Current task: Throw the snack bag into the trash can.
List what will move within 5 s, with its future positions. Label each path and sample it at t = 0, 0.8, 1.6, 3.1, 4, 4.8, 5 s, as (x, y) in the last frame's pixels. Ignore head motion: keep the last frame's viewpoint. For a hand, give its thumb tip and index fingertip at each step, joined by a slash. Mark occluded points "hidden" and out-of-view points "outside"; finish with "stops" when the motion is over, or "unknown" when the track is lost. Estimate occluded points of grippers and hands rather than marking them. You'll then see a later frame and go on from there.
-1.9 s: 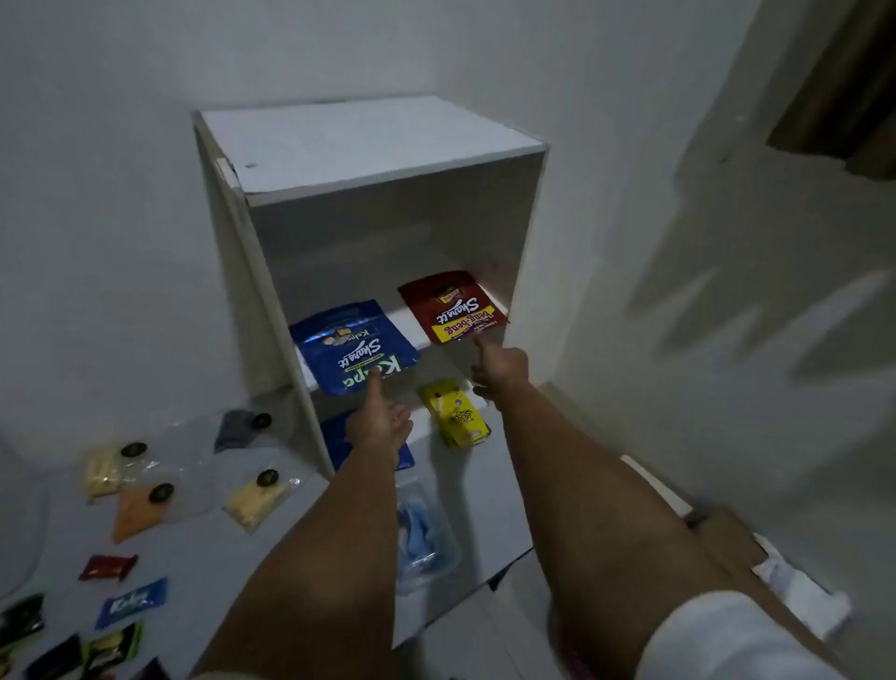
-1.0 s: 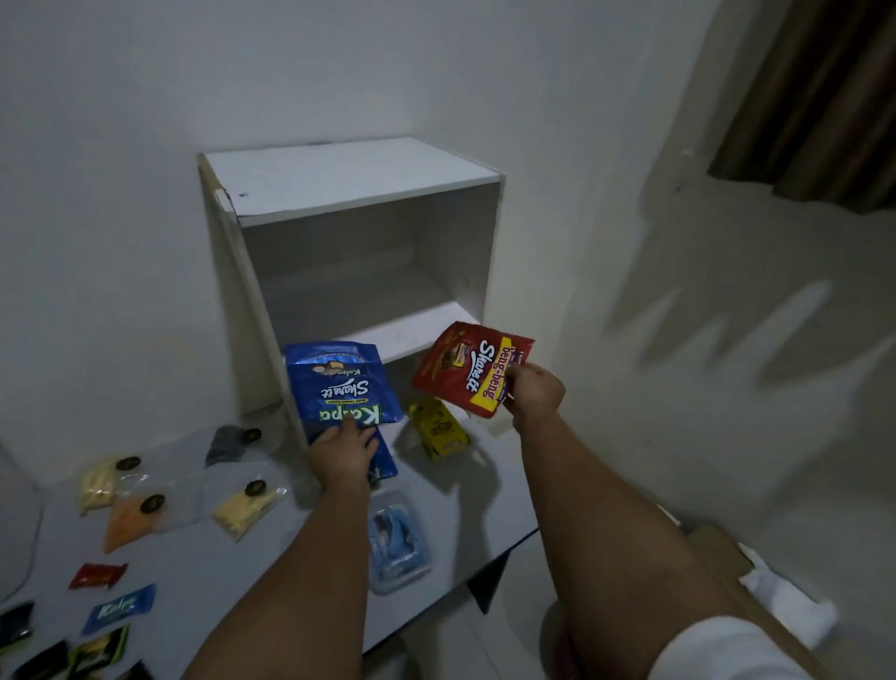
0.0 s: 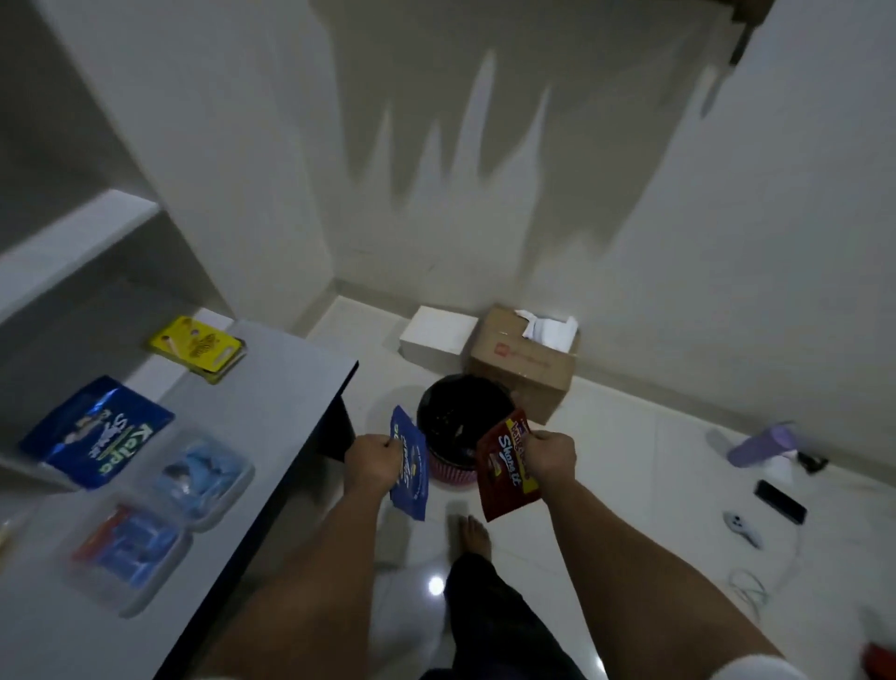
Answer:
blue Kalpa snack bag: (409, 463) (470, 368) hidden hidden hidden hidden hidden
red snack bag: (507, 464) (475, 437) (462, 445) stops
blue Kalpa snack bag: (97, 432) (97, 432) (97, 432) (92, 423) (118, 406) (171, 382) (245, 397)
yellow snack package: (197, 346) (197, 346) (197, 346) (190, 344) (195, 345) (266, 344) (334, 355)
left hand: (390, 447)/(390, 468) (464, 363)/(458, 371) (348, 369)/(343, 385) (131, 430)/(89, 460) (108, 437)/(104, 457) (155, 407)/(156, 391) (230, 407)/(232, 389)
right hand: (528, 438)/(522, 442) (499, 365)/(501, 366) (407, 361)/(423, 378) (171, 350)/(215, 341) (192, 352)/(206, 351) (269, 355)/(273, 352) (339, 367)/(340, 363)

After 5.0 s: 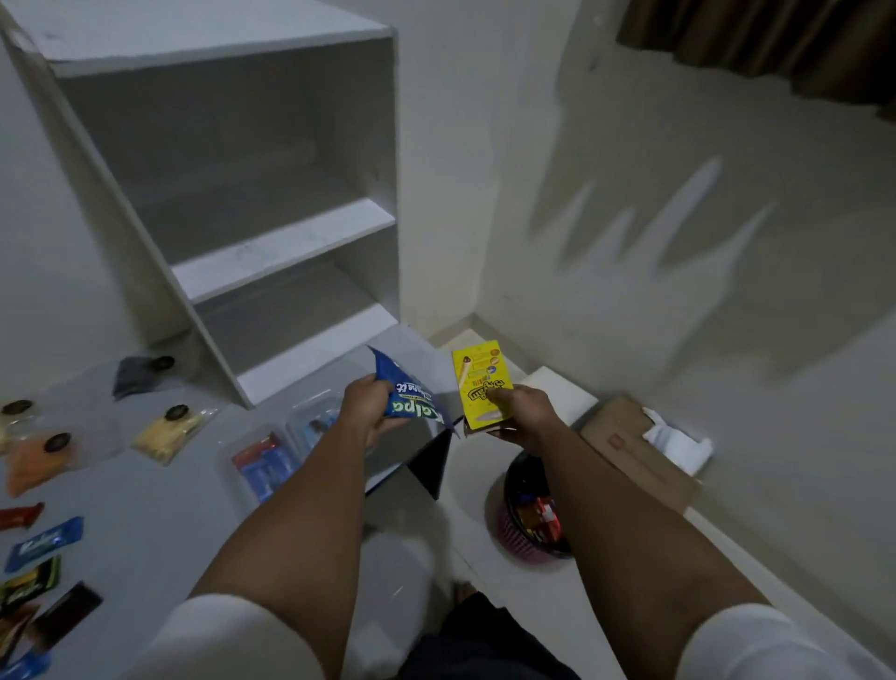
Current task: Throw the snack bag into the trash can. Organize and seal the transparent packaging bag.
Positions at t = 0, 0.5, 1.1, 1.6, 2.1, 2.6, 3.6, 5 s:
blue Kalpa snack bag: (406, 391) (544, 445) (582, 440) (575, 452) hidden hidden hidden hidden
yellow snack package: (483, 384) (606, 465) (606, 448) (576, 428) hidden hidden hidden hidden
left hand: (392, 394)/(397, 380) (529, 441)/(539, 440) (586, 451)/(579, 446) (545, 427)/(548, 418) (291, 488)/(289, 492) outside outside outside
right hand: (487, 396)/(487, 393) (608, 476)/(610, 476) (628, 461)/(629, 461) (586, 441)/(586, 447) (375, 467)/(380, 458) (133, 562)/(147, 539) (42, 388)/(72, 388) (77, 385)/(84, 398)

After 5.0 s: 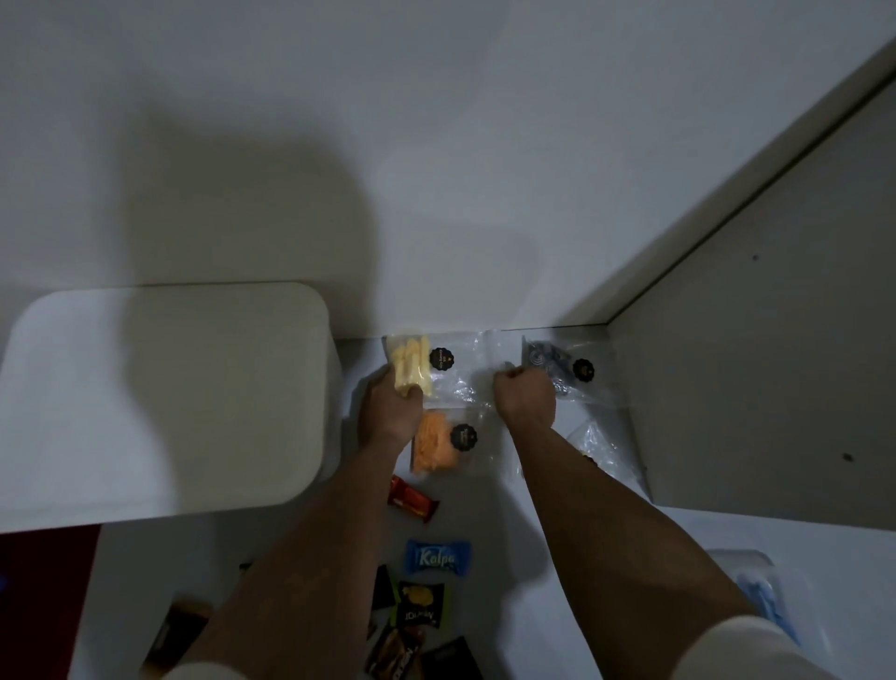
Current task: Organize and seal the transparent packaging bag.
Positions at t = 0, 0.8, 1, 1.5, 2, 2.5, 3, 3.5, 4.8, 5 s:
clear zip bag of yellow sticks: (437, 366) (496, 436) (432, 569) outside outside outside outside outside (455, 637) (463, 623)
left hand: (411, 388)/(413, 381) (477, 379)/(476, 406) (488, 488)/(472, 516) outside outside outside outside outside (473, 562)/(461, 545) (486, 552)/(474, 541)
right hand: (507, 373)/(503, 387) (526, 382)/(510, 400) (490, 523)/(484, 509) outside outside outside outside outside (525, 593)/(542, 606) (540, 578)/(534, 592)

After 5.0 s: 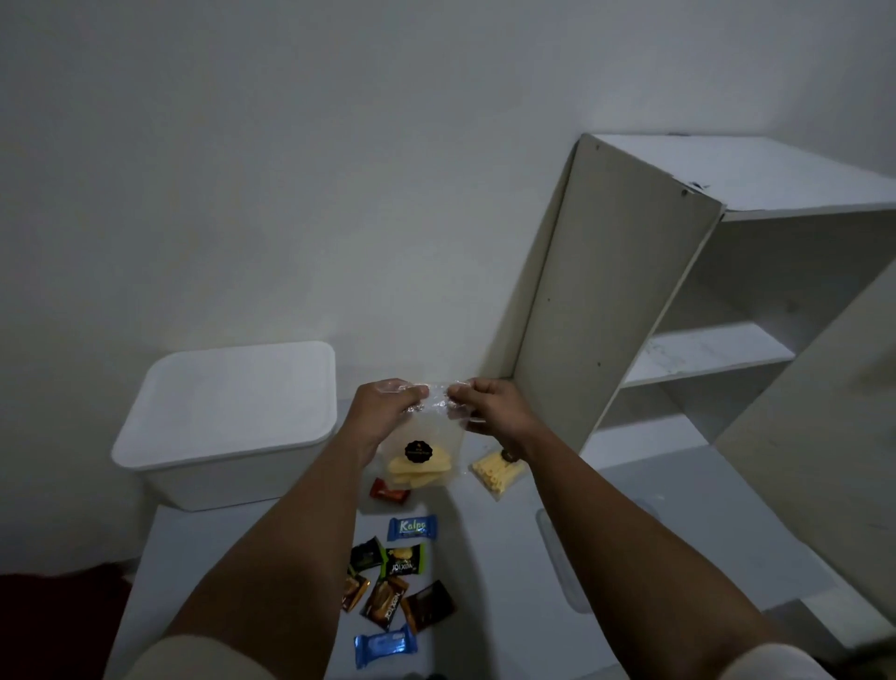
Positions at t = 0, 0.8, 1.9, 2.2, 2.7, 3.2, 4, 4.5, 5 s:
clear zip bag of yellow sticks: (421, 440) (434, 420) (440, 418) (445, 424) (437, 433) (456, 489) (524, 485) (544, 470) (557, 475)
left hand: (427, 391)/(423, 399) (423, 364)/(430, 376) (406, 352)/(399, 365) (430, 372)/(434, 385) (432, 400)/(437, 413) (451, 439)/(449, 458) (503, 451)/(503, 471) (533, 459)/(536, 476) (543, 468)/(552, 483)
right hand: (450, 391)/(449, 399) (460, 379)/(465, 387) (471, 377)/(464, 383) (449, 387)/(446, 387) (446, 407)/(444, 418) (459, 446)/(456, 455) (516, 469)/(514, 471) (547, 476)/(544, 473) (556, 482)/(552, 477)

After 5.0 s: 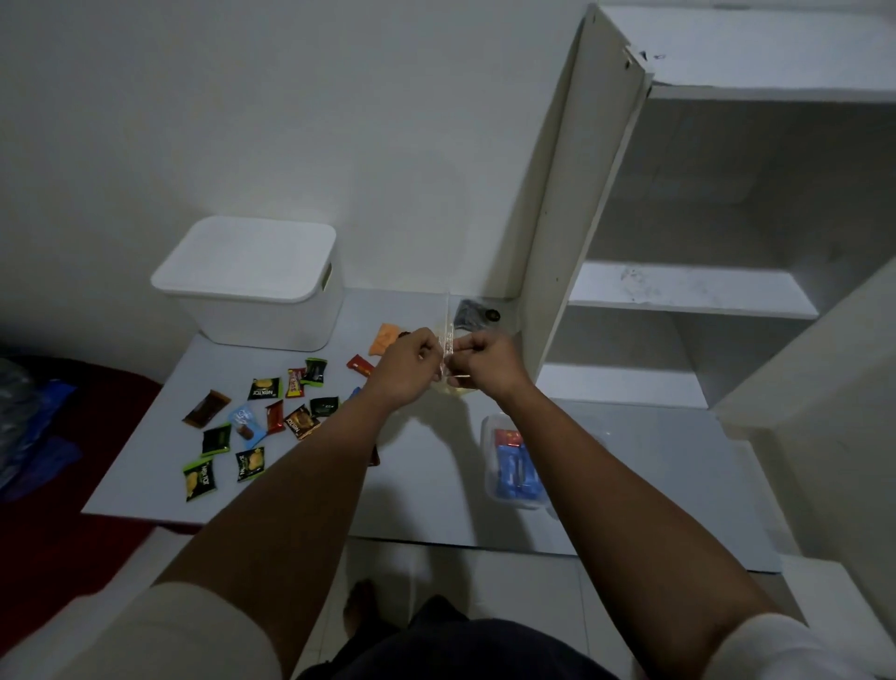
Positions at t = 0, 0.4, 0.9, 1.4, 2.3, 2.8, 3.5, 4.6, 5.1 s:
clear zip bag of yellow sticks: (451, 359) (457, 361) (452, 373) (433, 369) (413, 334) (400, 284) (367, 275) stops
left hand: (438, 349)/(439, 361) (441, 338)/(437, 352) (447, 331)/(451, 351) (430, 297)/(431, 318) (394, 274)/(401, 287) (387, 254)/(387, 267) (359, 286)/(356, 294) (383, 332)/(385, 332) (398, 313)/(394, 321)
right hand: (451, 366)/(448, 361) (452, 340)/(450, 347) (460, 326)/(454, 334) (460, 316)/(462, 330) (445, 286)/(450, 301) (420, 269)/(416, 272) (383, 262)/(376, 261) (427, 345)/(431, 348) (416, 318)/(418, 322)

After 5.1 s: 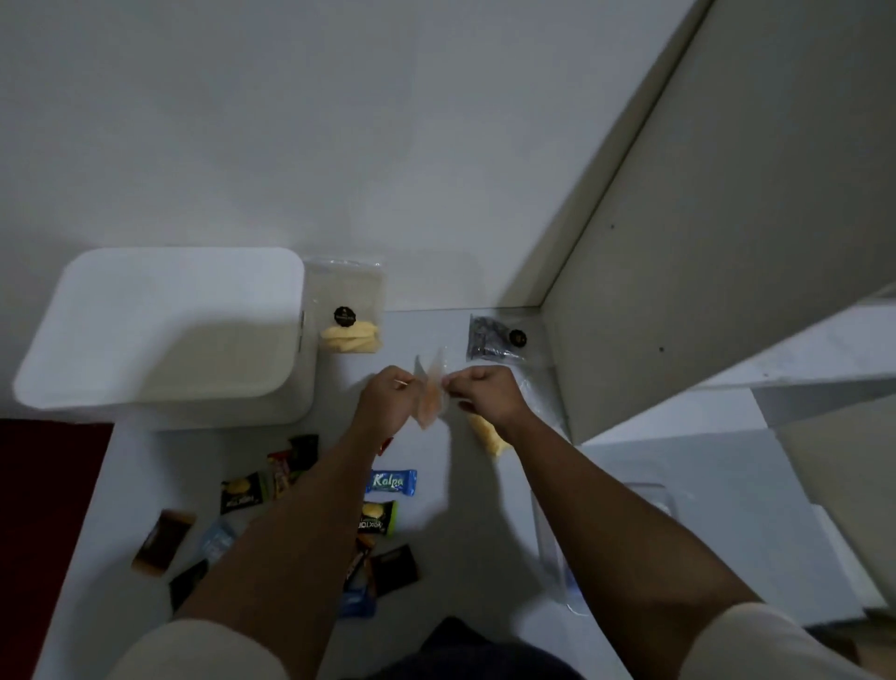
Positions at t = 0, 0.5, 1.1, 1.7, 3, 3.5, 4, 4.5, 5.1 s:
clear zip bag of orange snacks: (427, 393) (490, 501) (528, 605) outside outside outside outside outside outside
left hand: (421, 382)/(416, 392) (494, 435)/(487, 461) (494, 560)/(492, 597) (438, 562)/(442, 565) (263, 571)/(282, 590) (264, 538)/(282, 531) (279, 561)/(298, 555) (258, 551)/(291, 571) (281, 547)/(311, 566)
right hand: (447, 386)/(448, 388) (497, 462)/(506, 456) (534, 523)/(505, 516) (495, 545)/(480, 579) (312, 591)/(324, 591) (312, 566)/(331, 573) (315, 579)/(323, 586) (310, 580)/(323, 595) (342, 581)/(347, 562)

